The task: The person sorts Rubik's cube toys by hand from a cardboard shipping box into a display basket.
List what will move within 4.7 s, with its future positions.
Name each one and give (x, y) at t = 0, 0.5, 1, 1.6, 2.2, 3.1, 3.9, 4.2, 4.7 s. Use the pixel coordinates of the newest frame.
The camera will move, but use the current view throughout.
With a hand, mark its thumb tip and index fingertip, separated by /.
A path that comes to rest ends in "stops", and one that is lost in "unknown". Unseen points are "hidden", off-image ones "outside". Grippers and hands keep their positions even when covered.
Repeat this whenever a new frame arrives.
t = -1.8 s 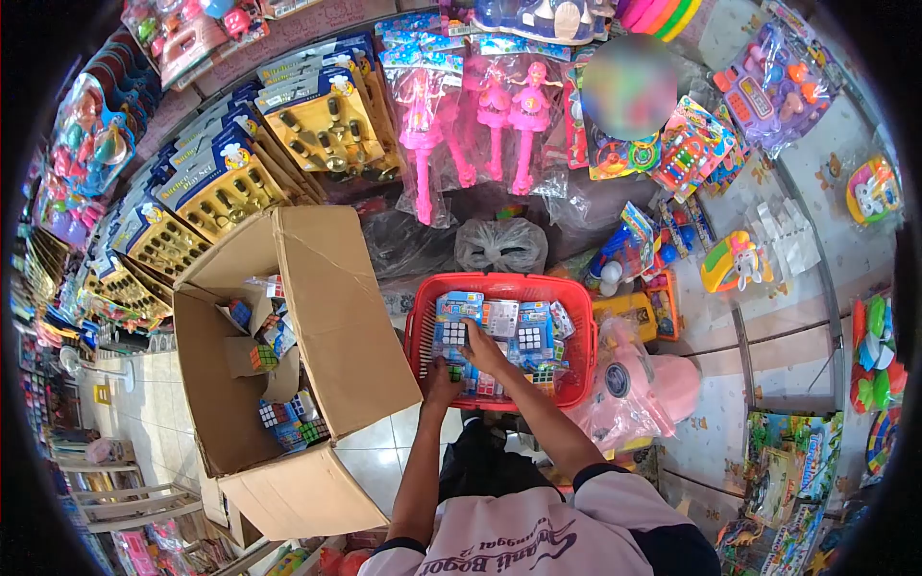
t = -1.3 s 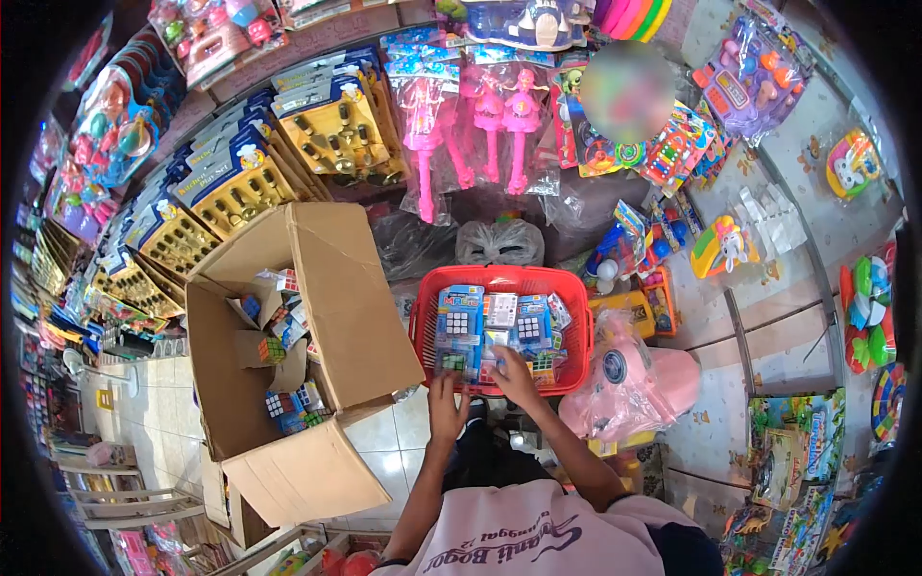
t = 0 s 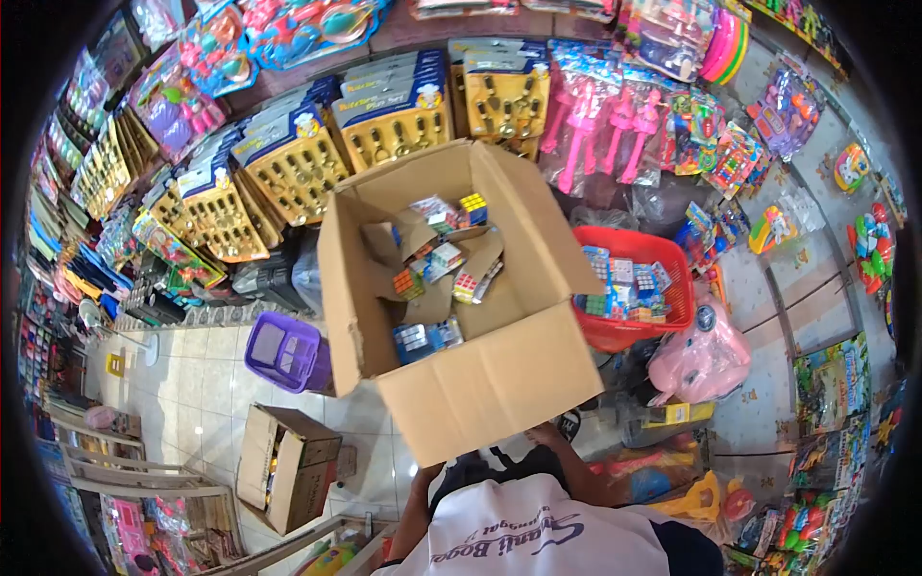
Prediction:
loose Rubik's cube with black edges: (409, 284) (409, 284) (409, 284) (409, 281) (409, 278) (394, 233) (358, 260) (384, 274) (485, 300)
blue Magic pack with orange and green cube: (429, 302) (429, 302) (429, 302) (429, 302) (429, 302) (426, 296) (429, 243) (472, 249) (551, 287)
left hand: (448, 454)/(445, 454) (345, 423)/(349, 423) (393, 221)/(395, 219) (416, 281)/(415, 278) (409, 293)/(408, 271) (394, 228)/(382, 219) (351, 244)/(354, 247) (380, 268)/(392, 265) (511, 305)/(505, 294)
right hand: (522, 428)/(523, 429) (613, 429)/(610, 427) (447, 211)/(452, 203) (450, 294)/(448, 288) (450, 318)/(431, 291) (442, 316)/(440, 310) (457, 225)/(450, 221) (516, 220)/(507, 221) (595, 261)/(589, 265)

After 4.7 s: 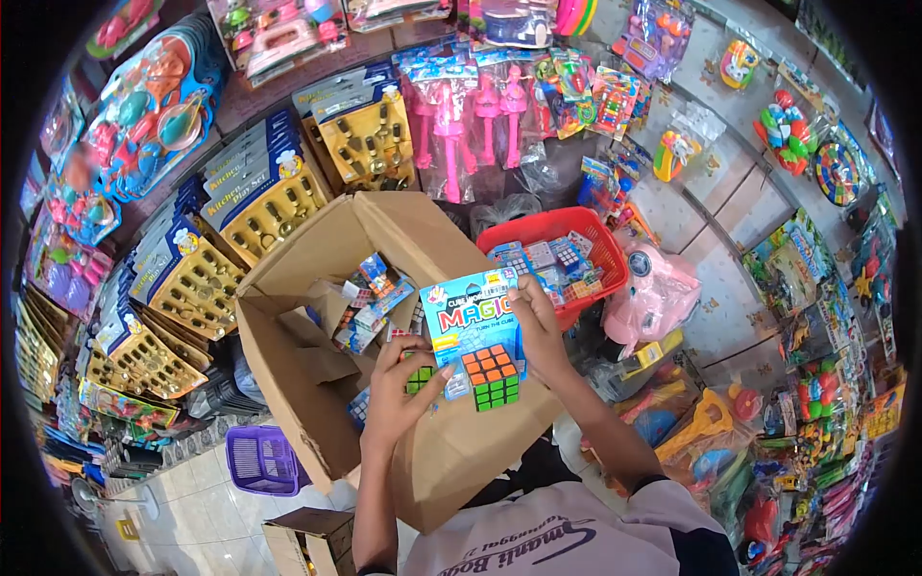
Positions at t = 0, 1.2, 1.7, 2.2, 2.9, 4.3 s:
loose Rubik's cube with black edges: (418, 377) (550, 251) (518, 272) (528, 263) (534, 243) (541, 240)
blue Magic pack with orange and green cube: (477, 336) (592, 224) (554, 263) (552, 281) stops
left hand: (445, 373)/(435, 363) (562, 226)/(553, 221) (526, 247)/(519, 249) (537, 238)/(530, 244) (543, 247)/(532, 229) (591, 376)/(587, 374)
right hand: (511, 291)/(506, 296) (599, 247)/(602, 221) (555, 282)/(560, 258) (562, 303)/(554, 274) (561, 271)/(559, 262) (625, 346)/(622, 342)

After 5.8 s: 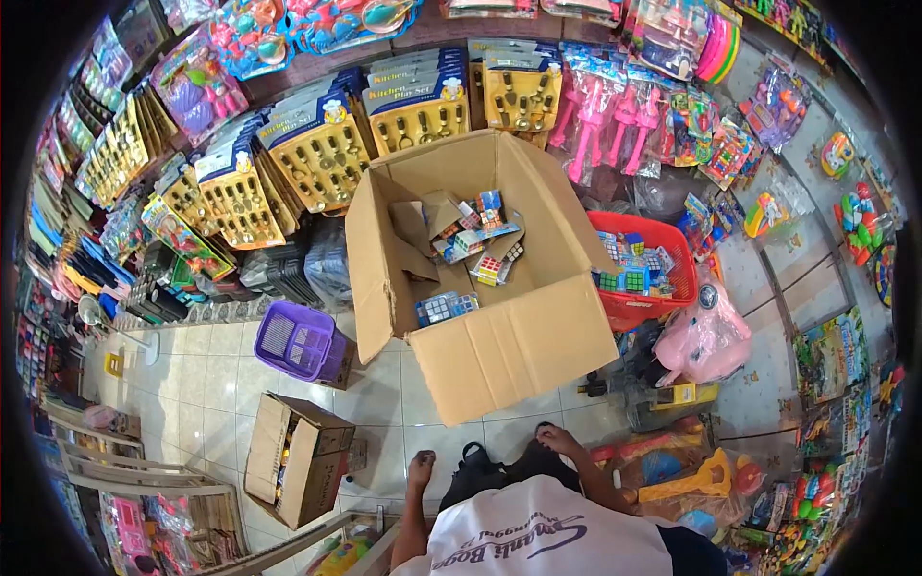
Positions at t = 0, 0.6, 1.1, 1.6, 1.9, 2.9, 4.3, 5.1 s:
blue Magic pack with blue-faced cube: (415, 262) (415, 262) (415, 262) (415, 262) (415, 262) (418, 262) (409, 198) (355, 211)
large open cardboard box: (473, 271) (473, 269) (470, 258) stops
left hand: (431, 455)/(431, 453) (480, 332)/(471, 300) (475, 327)/(474, 307) (477, 308)/(473, 294) (460, 261)/(452, 252) (416, 264)/(417, 247) (403, 185)/(407, 188) (339, 204)/(348, 201)
right hand: (536, 438)/(537, 436) (565, 288)/(574, 273) (490, 248)/(487, 234) (459, 284)/(456, 275) (460, 289)/(459, 284) (450, 287)/(455, 285) (423, 186)/(417, 201) (422, 228)/(430, 223)

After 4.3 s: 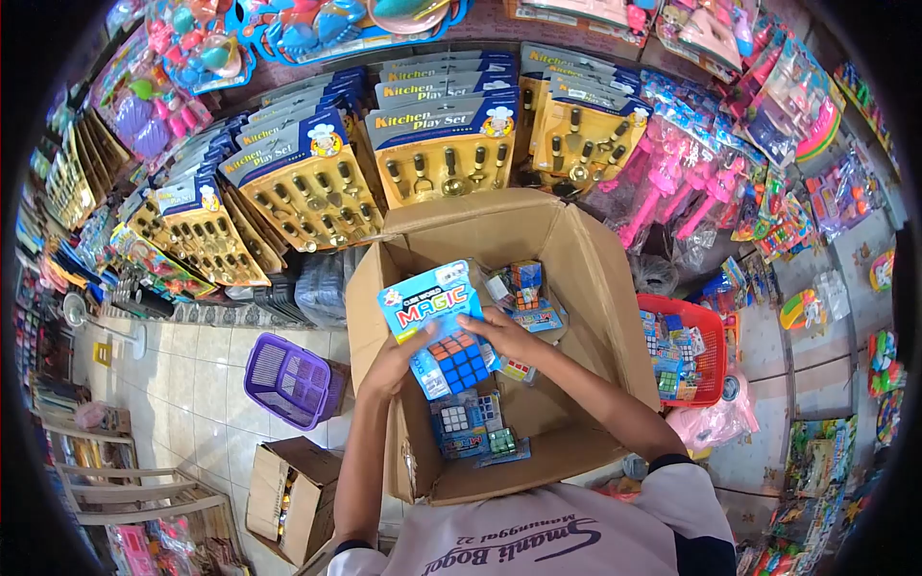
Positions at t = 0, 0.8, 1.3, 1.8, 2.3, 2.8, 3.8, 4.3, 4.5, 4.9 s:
blue Magic pack with blue-faced cube: (438, 330) (361, 337) (384, 332) (470, 377) (613, 469) (666, 482) (687, 357) (668, 365) (672, 361) (683, 349)
blue Magic pack with red and green cube: hidden (435, 310) (479, 335) (602, 364) (705, 465) (699, 503) (725, 365) (693, 365) (688, 369) (702, 369)
left hand: (432, 326)/(434, 312) (336, 336)/(349, 321) (362, 327)/(378, 314) (447, 354)/(473, 350) (630, 454)/(634, 451) (692, 476)/(688, 470) (715, 346)/(704, 351) (684, 353)/(678, 357) (687, 351)/(683, 352) (698, 339)/(691, 340)
right hand: (460, 320)/(448, 329) (442, 313)/(452, 305) (493, 307)/(497, 307) (647, 361)/(643, 357) (709, 508)/(716, 501) (706, 537)/(738, 495) (740, 381)/(744, 359) (703, 385)/(713, 365) (695, 393)/(704, 372) (709, 376)/(720, 352)

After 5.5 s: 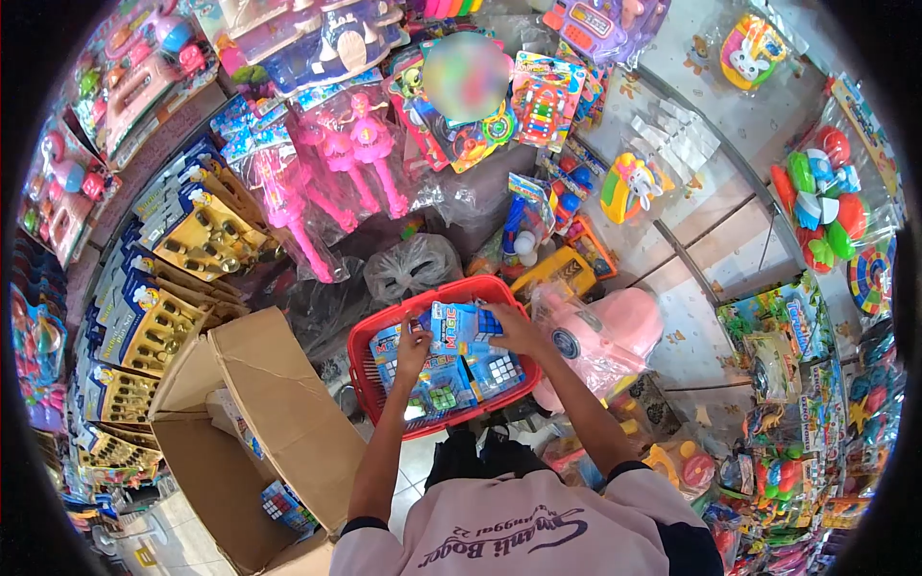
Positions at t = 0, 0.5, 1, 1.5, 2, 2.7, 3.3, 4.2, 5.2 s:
large open cardboard box: (259, 449) (259, 449) (259, 449) (259, 449) (259, 449) (259, 449) (259, 449) (251, 475) (265, 446)
left hand: (430, 336)/(419, 317) (440, 341)/(438, 331) (446, 350)/(438, 336) (487, 455)/(490, 456) (447, 514)/(444, 512) (390, 561)/(391, 558) outside outside/(274, 565) (235, 435)/(227, 416)
right hand: (491, 340)/(482, 307) (489, 330)/(486, 301) (499, 352)/(500, 329) (527, 458)/(523, 453) (521, 461)/(523, 459) (438, 518)/(440, 514) (376, 545)/(375, 536) (261, 462)/(257, 440) (231, 420)/(229, 399)

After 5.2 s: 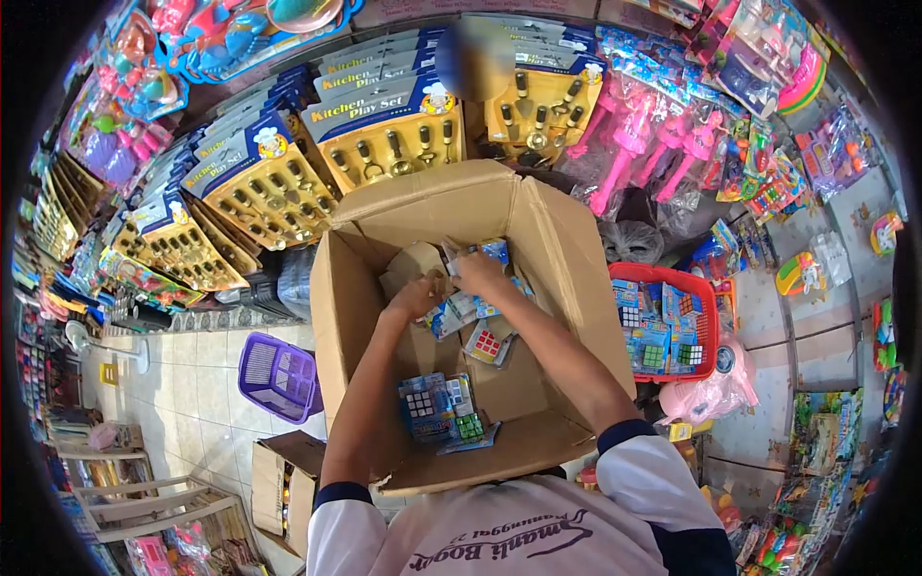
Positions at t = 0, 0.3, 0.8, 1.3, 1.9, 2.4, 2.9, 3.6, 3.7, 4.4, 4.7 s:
clear blister pack with green-faced cube: (455, 259) (455, 263) (439, 263) (391, 288) (391, 306) (387, 315) (403, 326) (592, 394) (610, 397) (677, 367) (657, 318)
blue and white blister pack with white cube: (452, 314) (452, 314) (452, 314) (452, 314) (438, 326) (462, 341) (515, 340) (673, 416) (682, 415) (750, 366) (748, 348)
left hand: (445, 299)/(438, 276) (453, 299)/(439, 261) (442, 267)/(410, 226) (366, 260)/(375, 255) (365, 281)/(372, 274) (359, 305)/(367, 292) (367, 331)/(355, 297) (637, 420)/(642, 400) (661, 427)/(666, 401) (724, 359)/(720, 353) (691, 311)/(692, 306)
right hand: (458, 280)/(464, 258) (464, 261)/(470, 257) (440, 219)/(447, 239) (433, 235)/(432, 256) (456, 332)/(458, 299) (472, 354)/(480, 331) (519, 373)/(537, 325) (647, 449)/(685, 406) (663, 443)/(698, 407) (732, 397)/(755, 368) (741, 369)/(748, 357)

